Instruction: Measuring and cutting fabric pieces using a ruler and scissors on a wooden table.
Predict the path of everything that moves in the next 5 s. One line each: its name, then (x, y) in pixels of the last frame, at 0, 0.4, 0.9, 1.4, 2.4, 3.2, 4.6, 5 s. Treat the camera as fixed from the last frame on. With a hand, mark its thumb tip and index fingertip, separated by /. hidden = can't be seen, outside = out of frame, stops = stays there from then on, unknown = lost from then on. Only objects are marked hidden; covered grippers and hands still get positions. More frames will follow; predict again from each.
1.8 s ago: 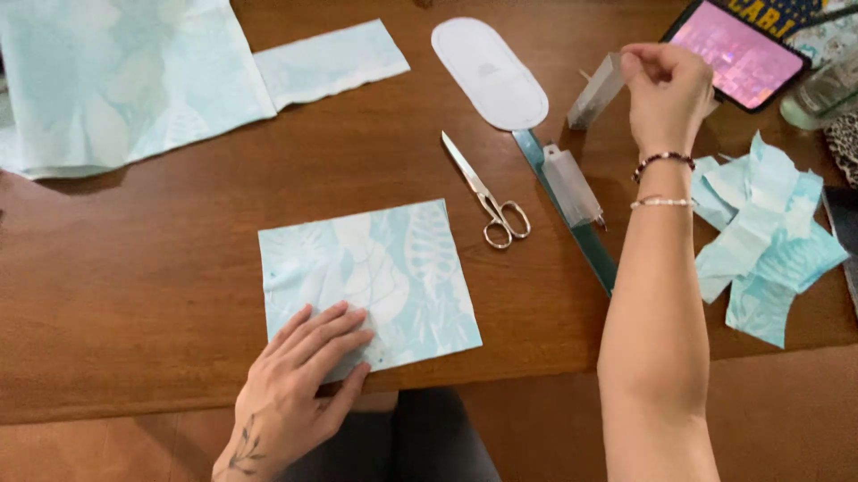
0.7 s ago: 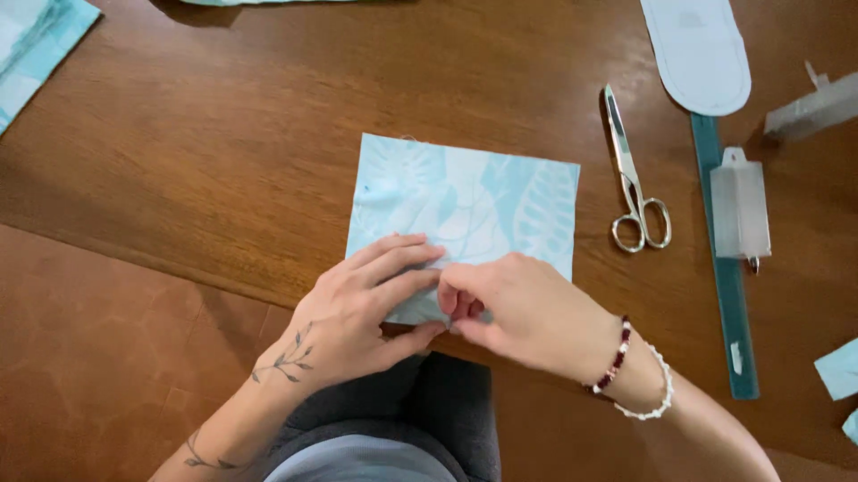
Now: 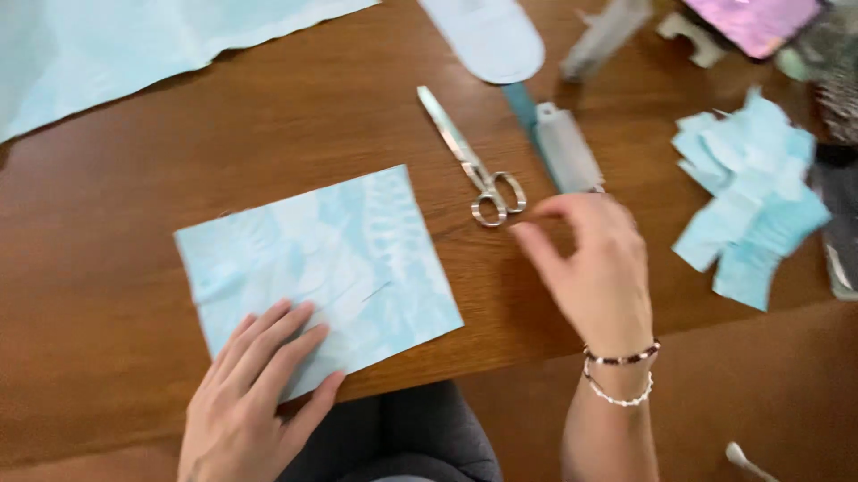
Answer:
turquoise patterned fabric scrap strip: (744, 221) (744, 221) (766, 233) (780, 162) (727, 63) (317, 189) (247, 135) (242, 135)
translucent teal ruler: (536, 147) (536, 147) (536, 147) (536, 147) (536, 147) (555, 180) (375, 253) (380, 249)
left hand: (337, 371)/(321, 330) (406, 393)/(408, 369) (403, 387)/(412, 371) (473, 409)/(474, 392) (414, 432)/(410, 328) (307, 167)/(318, 163) (257, 143)/(271, 110) (254, 150)/(265, 100)
right hand: (519, 229)/(536, 217) (646, 252)/(662, 240) (822, 221)/(823, 228) (854, 157)/outside (765, 33)/(748, 34) (525, 167)/(543, 132) (361, 244)/(378, 246) (366, 241)/(380, 245)

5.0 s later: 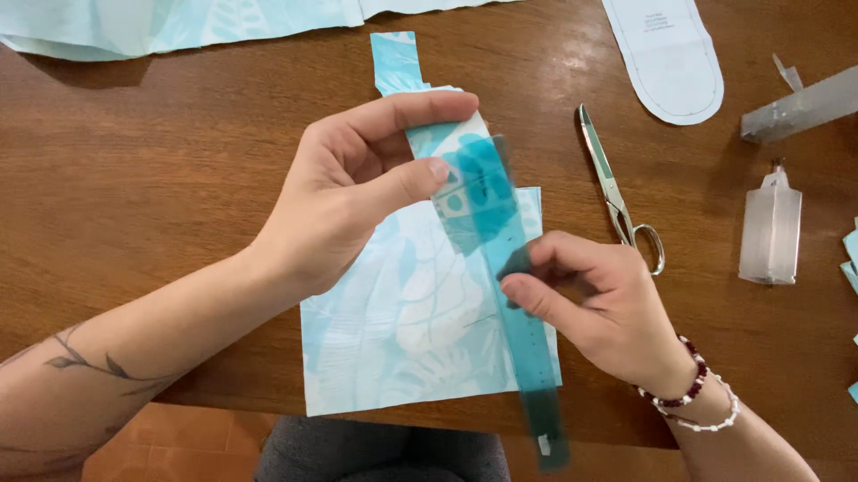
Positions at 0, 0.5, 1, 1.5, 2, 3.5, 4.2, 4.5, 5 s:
turquoise patterned fabric scrap strip: (440, 147) (488, 211) (497, 247) (507, 239) (503, 222) (510, 264) (501, 269) (517, 281) (502, 218)
translucent teal ruler: (517, 297) (625, 272) (589, 285) (613, 279) (606, 284) (634, 287) (625, 292) stops
left hand: (449, 170)/(471, 109) (500, 288)/(543, 235) (495, 235)/(516, 211) (492, 232)/(515, 197) (507, 255)/(513, 265) (511, 282)/(524, 196) (507, 272)/(513, 252) (515, 290)/(550, 263) (492, 245)/(524, 227)
right hand: (506, 285)/(518, 292) (539, 282)/(574, 230) (520, 285)/(538, 262) (525, 272)/(555, 240) (532, 262)/(551, 250) (538, 312)/(563, 247) (540, 289)/(557, 280) (545, 275)/(552, 264) (539, 297)/(589, 272)

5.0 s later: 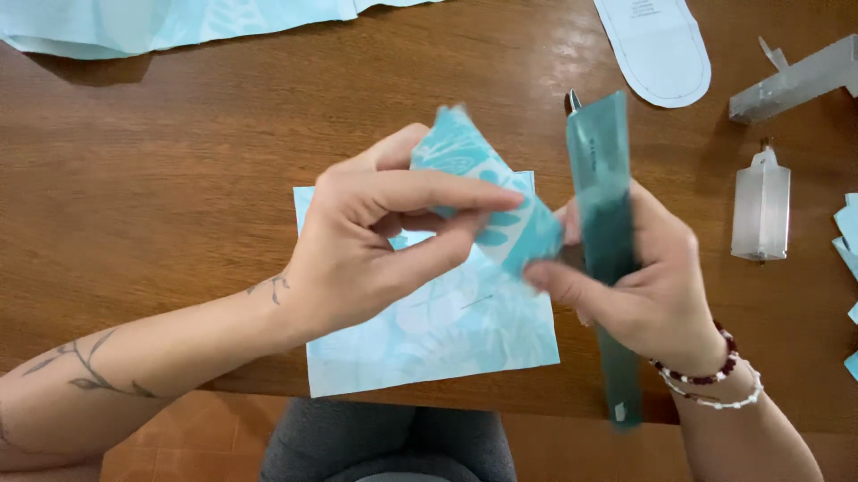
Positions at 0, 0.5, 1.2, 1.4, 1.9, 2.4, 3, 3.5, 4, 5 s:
turquoise patterned fabric scrap strip: (489, 194) (504, 195) (514, 226) (512, 219) (512, 216) (521, 269) (529, 275) (506, 276) (517, 255) (434, 171)
translucent teal ruler: (611, 257) (656, 236) (601, 269) (612, 264) (621, 261) (631, 257) (611, 253) (611, 263) (632, 248) (581, 310)
left hand: (479, 219)/(508, 197) (482, 206)/(485, 160) (498, 234)/(490, 219) (486, 214)/(476, 211) (476, 201)/(463, 207) (474, 283)/(492, 286) (510, 283)/(515, 277) (512, 270)/(520, 259) (511, 257)/(498, 244) (418, 151)/(441, 140)
right hand: (529, 273)/(575, 245) (583, 215)/(587, 201) (527, 249)/(531, 225) (540, 244)/(537, 217) (544, 238)/(550, 236) (579, 239)/(567, 261) (534, 233)/(540, 220) (521, 258)/(533, 220) (546, 214)/(558, 206) (546, 289)/(522, 283)

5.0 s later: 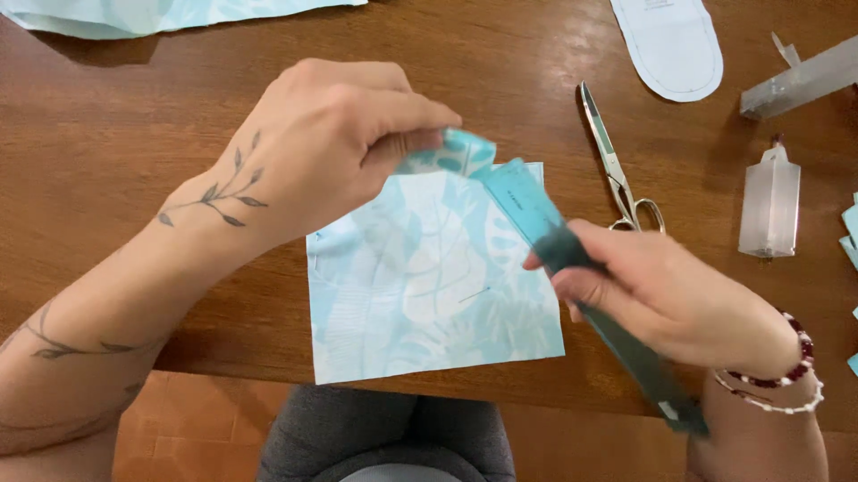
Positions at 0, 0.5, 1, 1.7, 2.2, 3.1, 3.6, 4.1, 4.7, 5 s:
turquoise patterned fabric scrap strip: (449, 155) (435, 252) (443, 273) (451, 244) (428, 171) hidden outside outside stops
translucent teal ruler: (597, 297) (545, 318) (546, 335) (569, 314) (611, 237) (593, 224) stops
left hand: (434, 134)/(457, 123) (454, 212)/(471, 221) (454, 236)/(468, 256) (452, 207)/(461, 215) (456, 158)/(480, 131) outside (493, 337)/(505, 302) (448, 382)/(443, 352) (393, 364)/(401, 343) (391, 356)/(396, 343)
right hand: (558, 277)/(532, 272) (515, 318)/(499, 345) (508, 328)/(495, 360) (539, 316)/(521, 341) (561, 183)/(584, 127) (801, 306)/(779, 220) outside (471, 316)/(483, 307) (311, 224)/(293, 220) (325, 217)/(293, 235)

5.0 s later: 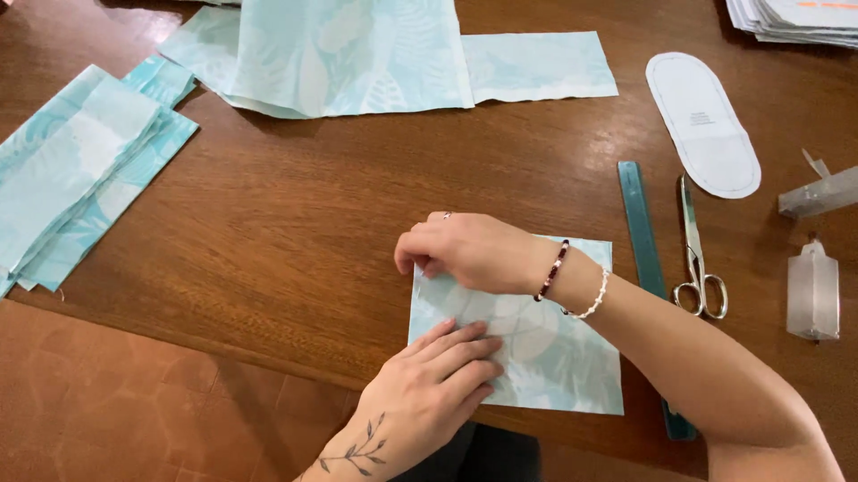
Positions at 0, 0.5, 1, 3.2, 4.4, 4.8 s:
light blue patterned fabric rectangle: (515, 316) (515, 316) (515, 316) (317, 209) (497, 299) (500, 303)
left hand: (492, 381)/(496, 370) (491, 382)/(498, 370) (442, 362)/(451, 348) (200, 243)/(228, 239) (500, 340)/(476, 259) (572, 376)/(564, 283)
right hand: (438, 263)/(414, 274) (451, 237)/(412, 252) (795, 202)/(802, 177) unknown

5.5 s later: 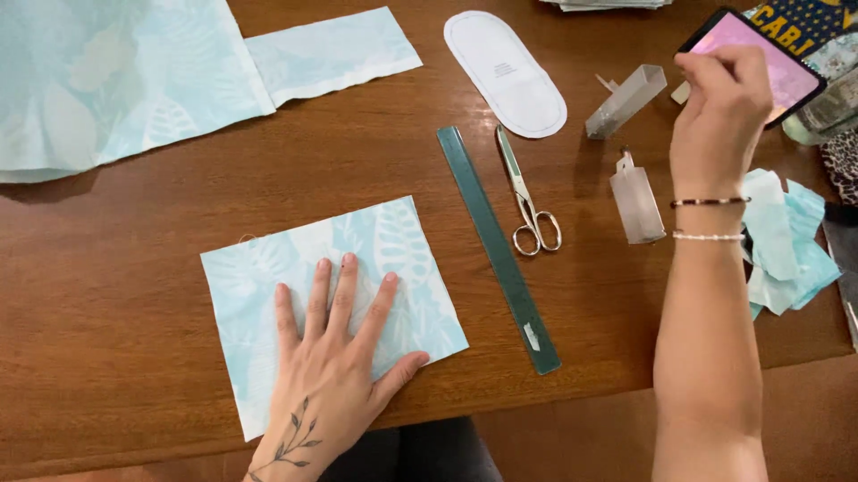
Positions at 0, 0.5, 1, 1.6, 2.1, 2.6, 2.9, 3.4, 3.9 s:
light blue patterned fabric rectangle: (334, 311) (334, 311) (334, 311) (329, 320) (295, 322) (139, 327) (112, 338) outside outside
left hand: (425, 358)/(393, 277) (425, 357)/(394, 278) (424, 360)/(387, 278) (402, 366)/(381, 293) (368, 388)/(351, 292) (172, 412)/(166, 320) (151, 419)/(154, 321) unknown
right hand: (692, 67)/(676, 57) (693, 82)/(662, 54) (561, 138)/(568, 93) (410, 353)/(366, 276) (414, 313)/(387, 259) (369, 409)/(352, 353) (260, 335)/(256, 301) outside outside

